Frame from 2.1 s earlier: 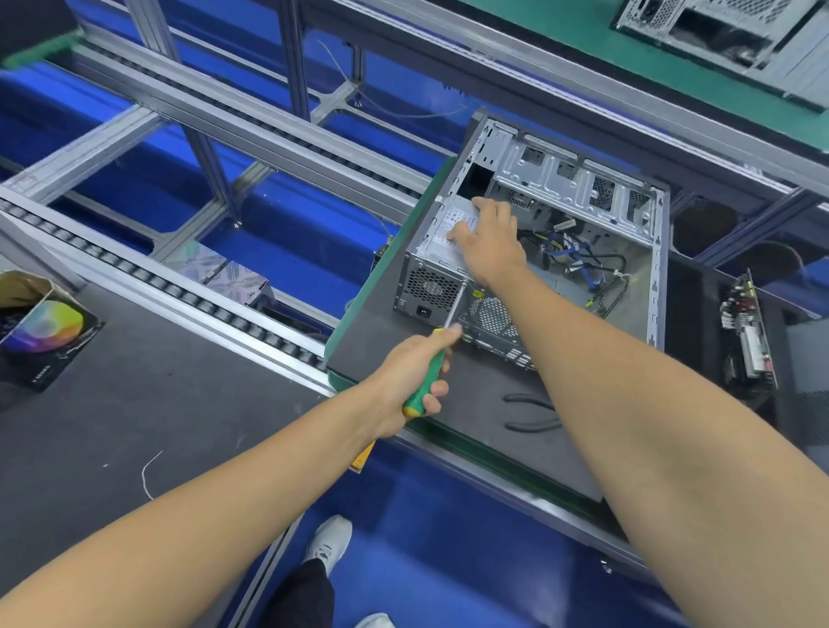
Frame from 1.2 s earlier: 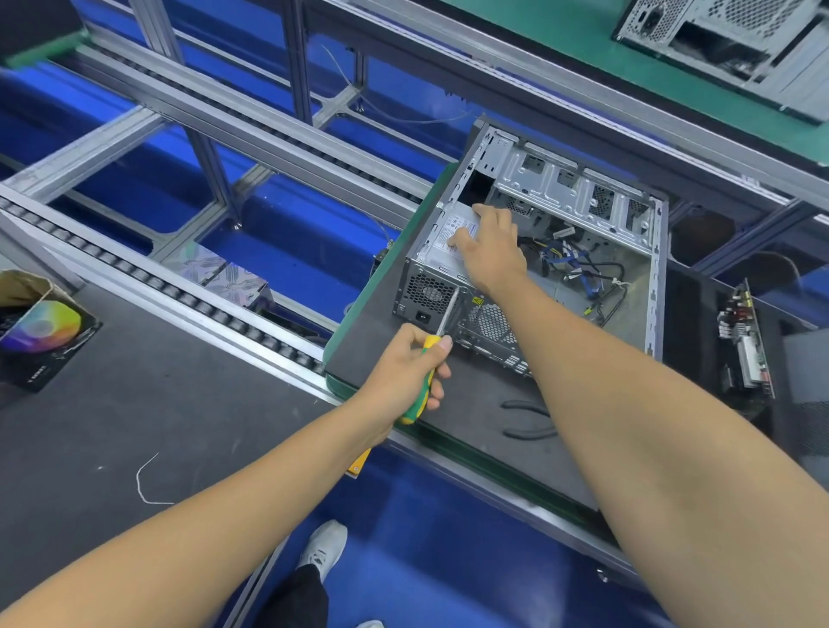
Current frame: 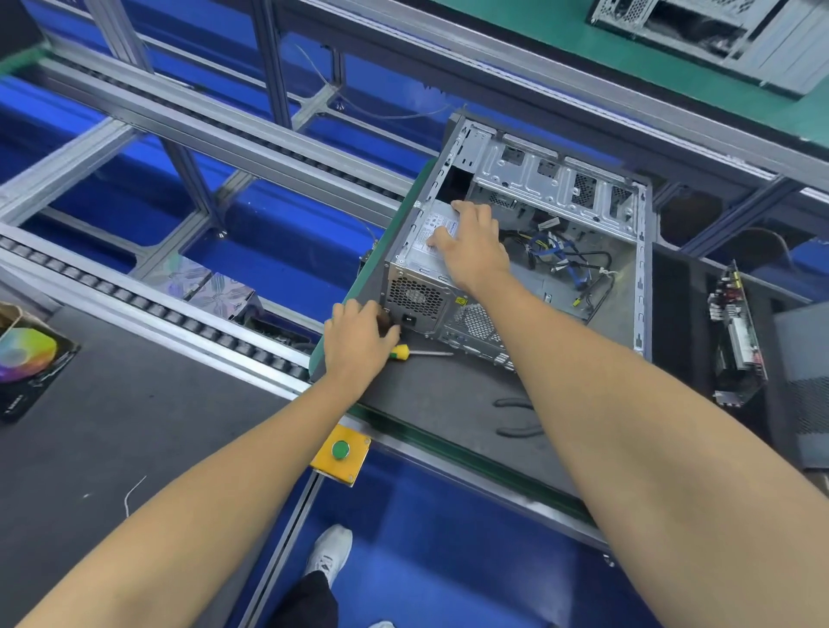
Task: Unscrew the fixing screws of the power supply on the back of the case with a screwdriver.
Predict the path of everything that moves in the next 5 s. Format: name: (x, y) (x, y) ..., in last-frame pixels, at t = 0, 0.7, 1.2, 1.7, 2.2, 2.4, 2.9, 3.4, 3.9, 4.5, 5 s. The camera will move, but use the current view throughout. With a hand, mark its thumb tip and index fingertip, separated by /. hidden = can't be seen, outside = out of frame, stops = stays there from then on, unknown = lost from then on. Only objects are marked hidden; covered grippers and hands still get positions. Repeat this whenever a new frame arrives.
green and yellow screwdriver: (400, 352) (366, 352) (389, 352) (366, 379) (378, 414) (378, 414) (381, 424) (382, 425) (380, 427) (378, 424) (386, 429)
left hand: (398, 325)/(378, 322) (450, 384)/(439, 378) (388, 358)/(377, 341) (362, 381)/(356, 396) (373, 417)/(376, 414) (383, 423)/(378, 407) (389, 430)/(386, 407) (389, 431)/(384, 408) (385, 434)/(383, 411) (382, 432)/(378, 408) (388, 429)/(378, 445)
right hand: (436, 231)/(456, 204) (436, 231)/(456, 203) (436, 233)/(455, 204) (462, 235)/(476, 224) (433, 309)/(461, 276) (433, 311)/(459, 280) (432, 322)/(458, 296) (431, 327)/(456, 300) (428, 329)/(455, 299) (427, 327)/(455, 293) (428, 329)/(456, 300)

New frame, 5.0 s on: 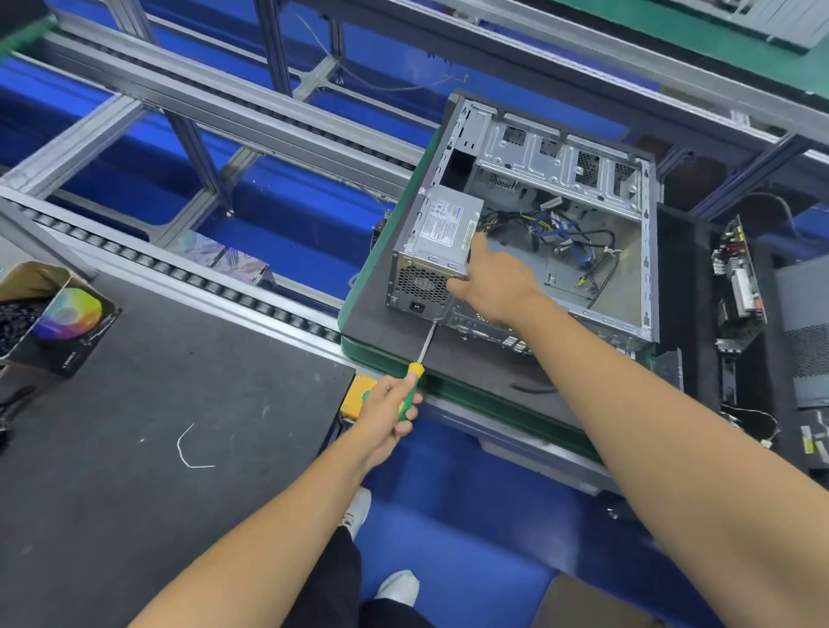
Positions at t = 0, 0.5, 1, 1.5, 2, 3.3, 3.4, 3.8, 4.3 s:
left hand: (415, 375)/(406, 390) (424, 378)/(402, 379) (415, 367)/(425, 385) (428, 382)/(405, 385) (418, 369)/(428, 383) (425, 381)/(415, 386) (414, 375)/(423, 388) (426, 383)/(408, 387) (413, 381)/(404, 386)

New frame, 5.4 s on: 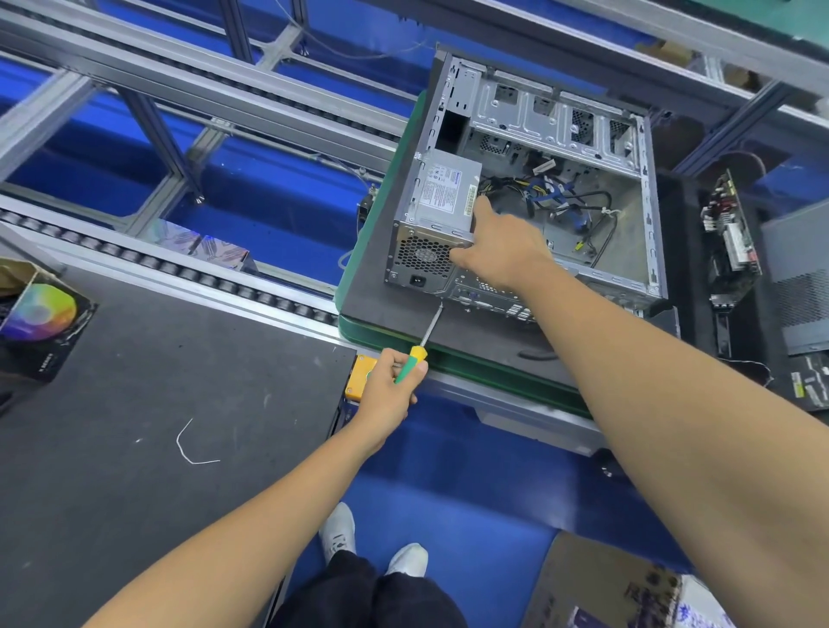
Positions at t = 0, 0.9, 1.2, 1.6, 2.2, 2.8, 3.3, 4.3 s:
green and yellow screwdriver: (416, 356) (412, 355) (411, 356) (383, 353) (374, 334) stops
left hand: (421, 362)/(413, 369) (418, 357)/(415, 349) (417, 360)/(412, 350) (387, 357)/(385, 347) (380, 339)/(376, 324) (378, 340)/(375, 313) (379, 336)/(378, 312) (383, 331)/(370, 337)
right hand: (456, 249)/(479, 223) (459, 363)/(443, 318) (460, 342)/(456, 302) (440, 302)/(441, 264) (406, 216)/(390, 185) (405, 218)/(390, 190) stops

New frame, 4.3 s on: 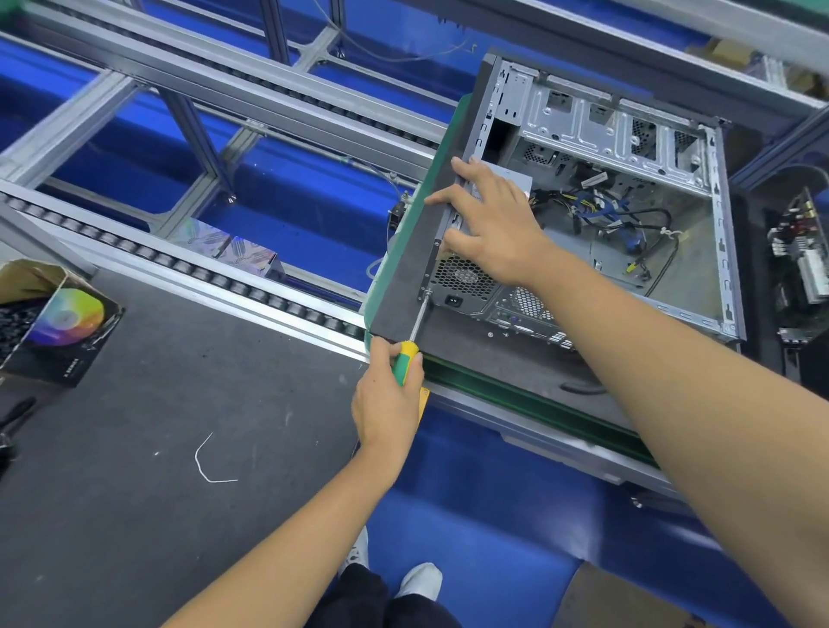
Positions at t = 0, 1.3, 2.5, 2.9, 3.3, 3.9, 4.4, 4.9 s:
left hand: (415, 355)/(401, 361) (421, 337)/(409, 361) (421, 339)/(401, 352) (402, 337)/(410, 363) (415, 343)/(404, 367) (406, 346)/(415, 362) (404, 344)/(422, 362) (403, 336)/(414, 356)

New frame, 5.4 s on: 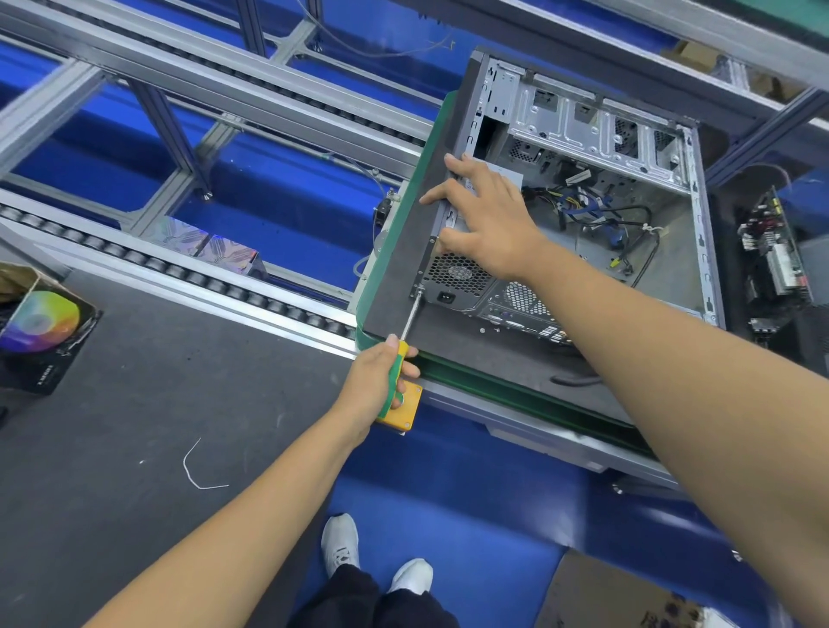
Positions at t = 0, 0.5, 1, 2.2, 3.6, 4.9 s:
green and yellow screwdriver: (400, 352) (400, 351) (397, 349) (418, 345) (415, 315) (416, 327)
left hand: (395, 335)/(413, 353) (400, 332)/(402, 347) (413, 337)/(403, 341) (412, 360)/(431, 317) (431, 292)/(441, 249) (432, 286)/(448, 253)
right hand: (441, 237)/(427, 203) (441, 237)/(427, 203) (440, 239)/(427, 205) (440, 239)/(428, 206) (462, 218)/(427, 200) (464, 217)/(426, 199)

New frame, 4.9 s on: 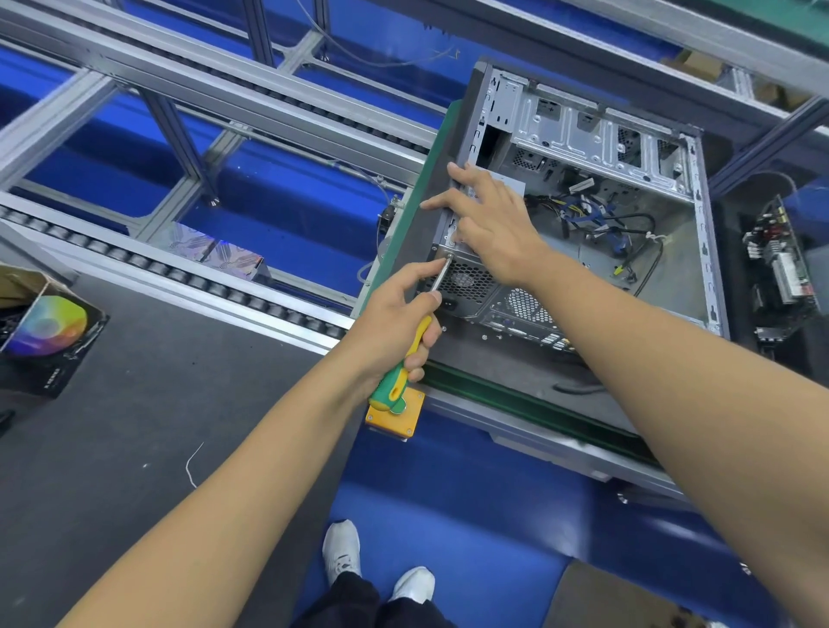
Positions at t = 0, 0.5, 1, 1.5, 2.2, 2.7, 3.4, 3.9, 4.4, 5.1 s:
green and yellow screwdriver: (418, 334) (416, 331) (413, 331) (417, 335) (427, 338) (440, 289) (426, 338) (423, 340) (431, 335) (434, 334)
left hand: (434, 294)/(450, 261) (437, 296)/(455, 264) (437, 295)/(455, 262) (437, 295)/(450, 261) (451, 293)/(457, 266) (439, 296)/(446, 258) (440, 291)/(448, 258) (441, 288)/(450, 257) (451, 289)/(458, 269) (451, 287)/(452, 290)
right hand: (466, 225)/(429, 207) (465, 224)/(429, 208) (465, 223)/(429, 207) (465, 224)/(429, 208) (464, 225)/(427, 208) (464, 225)/(426, 205) (495, 205)/(472, 202) (493, 217)/(467, 173) (491, 215)/(472, 188) (420, 365)/(394, 394)

